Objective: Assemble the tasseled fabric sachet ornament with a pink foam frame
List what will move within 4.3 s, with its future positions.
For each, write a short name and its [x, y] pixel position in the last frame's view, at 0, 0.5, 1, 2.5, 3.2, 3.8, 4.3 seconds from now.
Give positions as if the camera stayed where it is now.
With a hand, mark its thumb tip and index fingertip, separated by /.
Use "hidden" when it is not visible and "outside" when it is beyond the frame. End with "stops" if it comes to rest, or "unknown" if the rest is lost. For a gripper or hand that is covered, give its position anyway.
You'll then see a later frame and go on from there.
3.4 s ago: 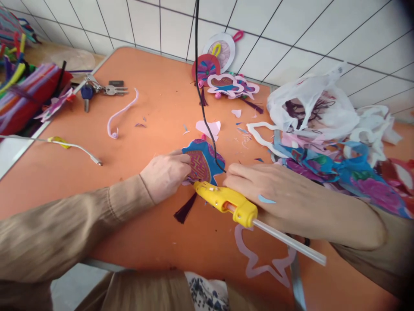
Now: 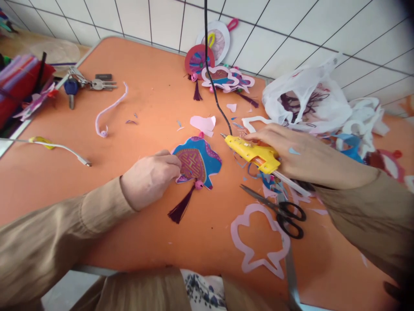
yellow hot glue gun: [252, 153] [244, 156] [240, 159] stops
left hand: [176, 171]/[176, 183] [163, 184]/[186, 184] [165, 191]/[177, 193] [167, 193]/[181, 191] [165, 195]/[174, 203] stops
right hand: [260, 154]/[244, 141] [262, 159]/[238, 143] [256, 161]/[236, 147] [193, 198]/[182, 179] [193, 192]/[183, 177] [192, 191]/[182, 176] [195, 188]/[182, 172]

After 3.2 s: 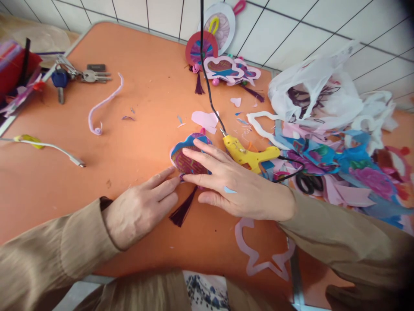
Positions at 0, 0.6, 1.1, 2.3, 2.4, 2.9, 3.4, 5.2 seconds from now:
yellow hot glue gun: [246, 155] [246, 155] [246, 155] [246, 155] [246, 155] [246, 155] [246, 155] [235, 148]
blue and purple tasseled fabric sachet: [191, 157] [191, 157] [191, 157] [191, 157] [191, 157] [190, 158] [192, 150] [179, 158]
left hand: [166, 198]/[175, 206] [167, 198]/[174, 206] [165, 198]/[174, 207] [144, 157]/[157, 157] [151, 151]/[159, 145] [175, 153]/[172, 152] [176, 155]/[158, 149] [173, 170]/[175, 183]
right hand: [196, 195]/[185, 178] [195, 193]/[183, 177] [198, 190]/[184, 173] [212, 166]/[217, 176] [209, 173]/[218, 186] [261, 159]/[238, 149] unknown

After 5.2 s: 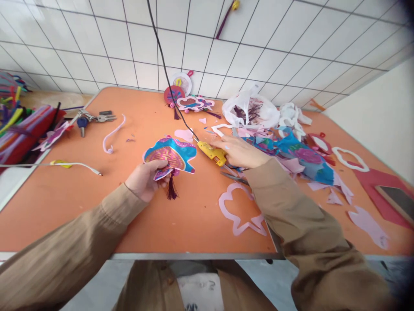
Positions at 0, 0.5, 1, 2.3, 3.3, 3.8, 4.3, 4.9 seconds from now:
yellow hot glue gun: [213, 153] [229, 148] [211, 177] [210, 179] [210, 179] [209, 180] [219, 162] [231, 140]
left hand: [167, 163]/[169, 168] [166, 159]/[166, 166] [167, 159]/[165, 165] [175, 161]/[172, 167] [175, 160]/[172, 169] [177, 164]/[173, 170] stops
right hand: [228, 154]/[210, 147] [221, 163]/[220, 152] [209, 175]/[210, 176] [206, 185]/[216, 179] [207, 188]/[220, 179] [207, 190]/[221, 179] unknown

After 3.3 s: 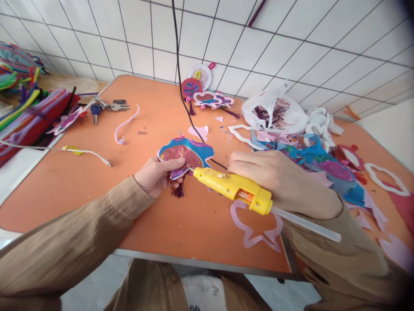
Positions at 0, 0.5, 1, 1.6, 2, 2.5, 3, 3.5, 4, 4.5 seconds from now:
yellow hot glue gun: [234, 187] [234, 188] [248, 169] [268, 144] [259, 178] [248, 182] [245, 183] stops
left hand: [191, 159]/[186, 168] [193, 163]/[187, 169] [193, 161]/[190, 166] [194, 164]/[186, 166] [186, 151]/[187, 166] [186, 153]/[188, 166] [193, 163]/[191, 170] stops

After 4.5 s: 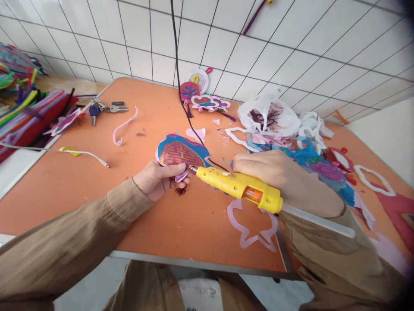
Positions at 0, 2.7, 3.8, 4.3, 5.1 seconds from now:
yellow hot glue gun: [240, 187] [159, 115] stops
blue and purple tasseled fabric sachet: [182, 153] [191, 149] [213, 162] [212, 166] [209, 168]
left hand: [191, 166]/[188, 170] [186, 166]/[181, 164] [212, 184]/[206, 178] [208, 177]/[197, 174] [201, 168]/[191, 173]
right hand: [234, 179]/[254, 188] [209, 99]/[195, 133] [219, 162]/[222, 162] [218, 167]/[222, 164] [214, 168]/[217, 167]

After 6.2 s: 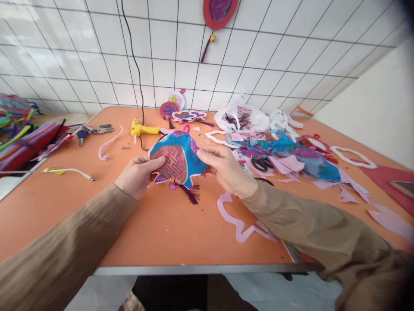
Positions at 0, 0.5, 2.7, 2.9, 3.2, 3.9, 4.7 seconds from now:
blue and purple tasseled fabric sachet: [177, 158] [177, 165] [155, 152] [161, 162] [169, 175] [175, 185] [185, 172]
pink foam outline frame: [244, 217] [244, 217] [244, 217] [244, 217] [244, 217] [249, 228] [196, 175]
left hand: [171, 157]/[165, 166] [175, 161]/[171, 168] [139, 138]/[146, 136] unknown
right hand: [193, 152]/[200, 165] [190, 160]/[202, 168] [198, 203]/[183, 194] [190, 190]/[177, 176] [195, 162]/[189, 162] [227, 204]/[227, 208] [182, 154]/[179, 155]

